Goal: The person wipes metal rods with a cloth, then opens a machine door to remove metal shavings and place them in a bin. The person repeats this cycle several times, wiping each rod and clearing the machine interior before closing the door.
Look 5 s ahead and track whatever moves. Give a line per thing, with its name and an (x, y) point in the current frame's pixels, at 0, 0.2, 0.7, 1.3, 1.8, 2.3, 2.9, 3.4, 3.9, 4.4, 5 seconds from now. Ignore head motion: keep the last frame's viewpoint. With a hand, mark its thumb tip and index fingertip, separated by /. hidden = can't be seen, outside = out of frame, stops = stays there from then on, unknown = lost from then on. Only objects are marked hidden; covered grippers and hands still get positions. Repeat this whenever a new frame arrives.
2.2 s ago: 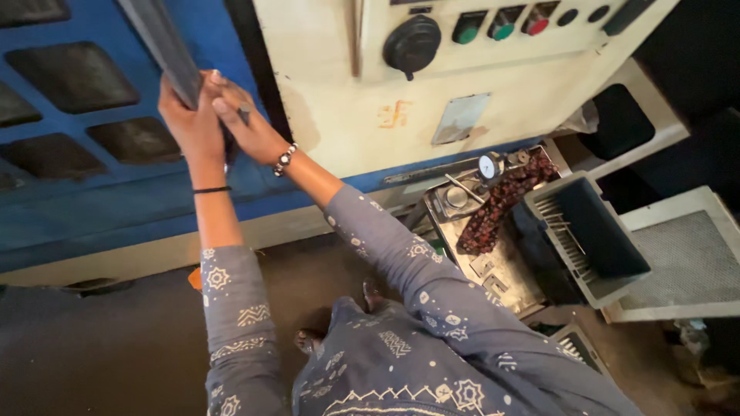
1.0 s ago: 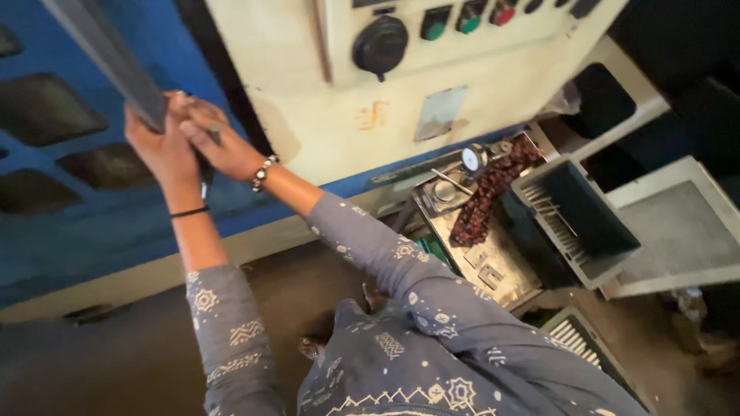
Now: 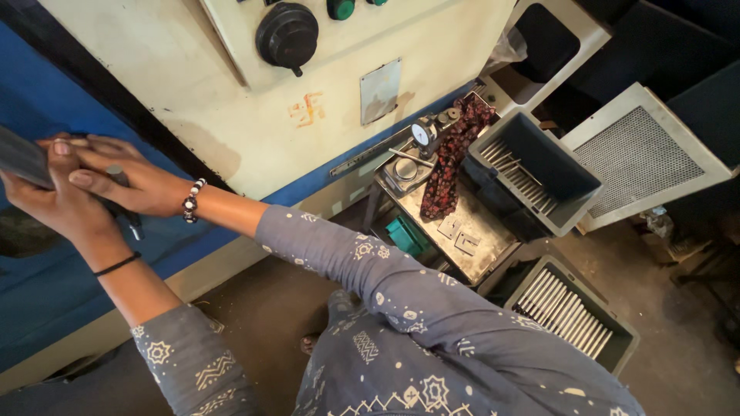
blue sliding machine door with windows: (58, 214) (54, 213) (18, 196) outside stops
steel rod blank: (127, 210) (130, 213) (137, 209) (141, 201) (142, 199) stops
left hand: (58, 140)/(52, 148) (58, 141)/(52, 144) (70, 135)/(63, 140) (81, 130)/(73, 135) (81, 128)/(74, 133) (83, 129)/(76, 135) (82, 127)/(76, 132) stops
right hand: (60, 184)/(36, 138) (64, 182)/(35, 139) (80, 174)/(57, 132) (89, 162)/(69, 123) (90, 162)/(65, 127) (90, 163)/(67, 123) (92, 160)/(69, 121) (91, 161)/(66, 122) (96, 160)/(70, 123) stops

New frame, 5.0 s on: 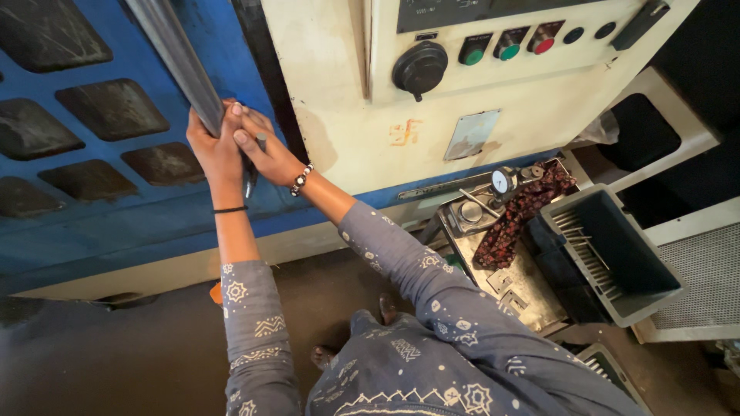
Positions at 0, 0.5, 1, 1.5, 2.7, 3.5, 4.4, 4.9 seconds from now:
blue sliding machine door with windows: (138, 125) (136, 125) (134, 127) (133, 126) (132, 126) (168, 139) (125, 114) (73, 124)
steel rod blank: (252, 171) (249, 172) (246, 174) (247, 174) (246, 172) (236, 174) (251, 164) (265, 151)
left hand: (235, 105)/(227, 104) (232, 106)/(224, 107) (227, 107)/(221, 108) (228, 105)/(221, 107) (228, 105)/(221, 106) (206, 114)/(201, 113) (221, 118)/(207, 116) (223, 113)/(197, 124)
right hand: (232, 132)/(224, 100) (227, 133)/(219, 101) (223, 135)/(215, 101) (224, 134)/(217, 100) (223, 134)/(216, 101) (203, 143)/(196, 106) (235, 155)/(214, 126) (244, 140)/(216, 118)

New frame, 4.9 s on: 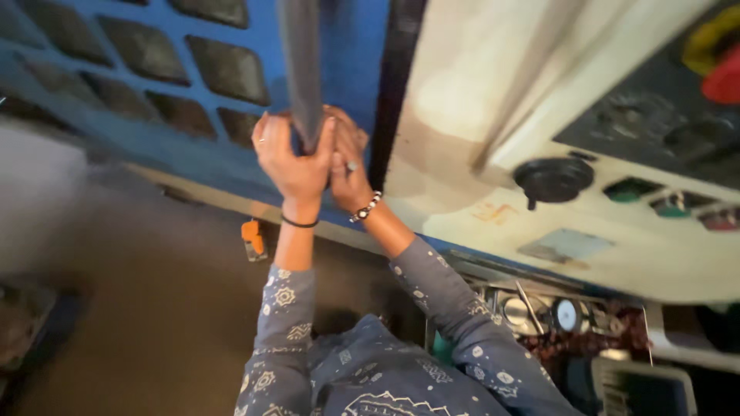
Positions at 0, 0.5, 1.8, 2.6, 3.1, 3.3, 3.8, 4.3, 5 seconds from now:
blue sliding machine door with windows: (197, 75) (210, 89) (83, 59) (120, 15) (80, 4) (83, 10) (111, 13) outside (113, 6)
steel rod blank: (350, 170) (357, 162) (350, 231) (329, 182) hidden hidden hidden hidden hidden
left hand: (330, 120)/(302, 119) (333, 109)/(305, 106) (218, 100)/(194, 99) (190, 140)/(178, 131) (132, 122)/(129, 127) (129, 124)/(125, 120) (135, 128)/(127, 126) (135, 127)/(126, 130) (141, 140)/(127, 136)
right hand: (336, 154)/(323, 116) (342, 143)/(321, 109) (373, 203)/(366, 206) (333, 150)/(331, 151) (295, 82)/(291, 90) (258, 56)/(258, 64) (260, 67)/(262, 71) (266, 60)/(270, 60) (276, 71)/(282, 67)

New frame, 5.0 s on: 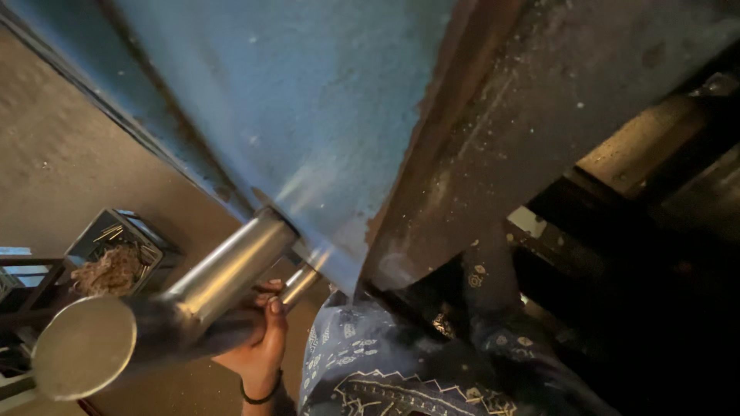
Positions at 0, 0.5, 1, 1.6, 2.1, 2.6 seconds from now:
blue sliding machine door with windows: (289, 110) (279, 118) (271, 123) (241, 107) (254, 124) (239, 142)
left hand: (275, 295)/(263, 295) (277, 300)/(259, 295) (277, 304)/(269, 302) (276, 311)/(265, 306) (279, 306)/(264, 304) (275, 311)/(272, 310)
right hand: (434, 157)/(440, 146) (428, 164)/(437, 147) (412, 190)/(426, 167) (413, 193)/(431, 162) (428, 178)/(449, 142) (430, 172)/(456, 132)

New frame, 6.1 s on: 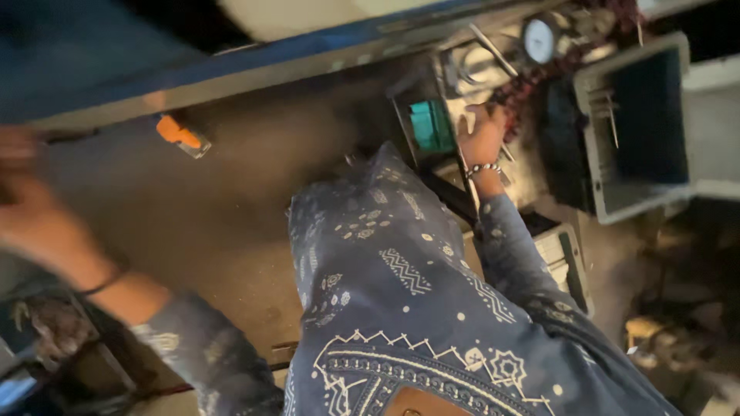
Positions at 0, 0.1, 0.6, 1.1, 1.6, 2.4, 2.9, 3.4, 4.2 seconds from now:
blue sliding machine door with windows: (69, 52) (16, 51) (16, 51) (16, 51) hidden hidden hidden hidden hidden
left hand: (41, 167)/(50, 168) (135, 186)/(144, 187) (154, 296)/(146, 295) (82, 361)/(77, 360) outside unknown
right hand: (462, 117)/(469, 106) (411, 112)/(411, 101) (135, 282)/(119, 280) (56, 362)/(53, 359) outside outside outside outside outside

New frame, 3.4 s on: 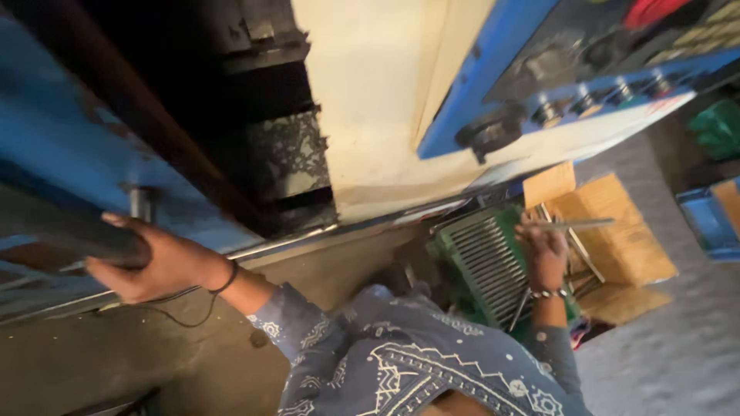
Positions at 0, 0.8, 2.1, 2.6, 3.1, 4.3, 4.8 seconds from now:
blue sliding machine door with chipped paint: (92, 162) outside outside outside outside hidden hidden
steel rod blank: (572, 224) (256, 197) (84, 95) hidden hidden hidden hidden
machined steel rod: hidden hidden hidden hidden (60, 117) (540, 167) (591, 124)
left hand: (103, 217)/(103, 237) outside outside outside outside unknown
right hand: (533, 231)/(533, 223) (246, 217)/(250, 170) (79, 49)/(48, 66) (33, 99)/(64, 68) (49, 135)/(54, 69) (516, 162)/(549, 131) (573, 114)/(639, 65)

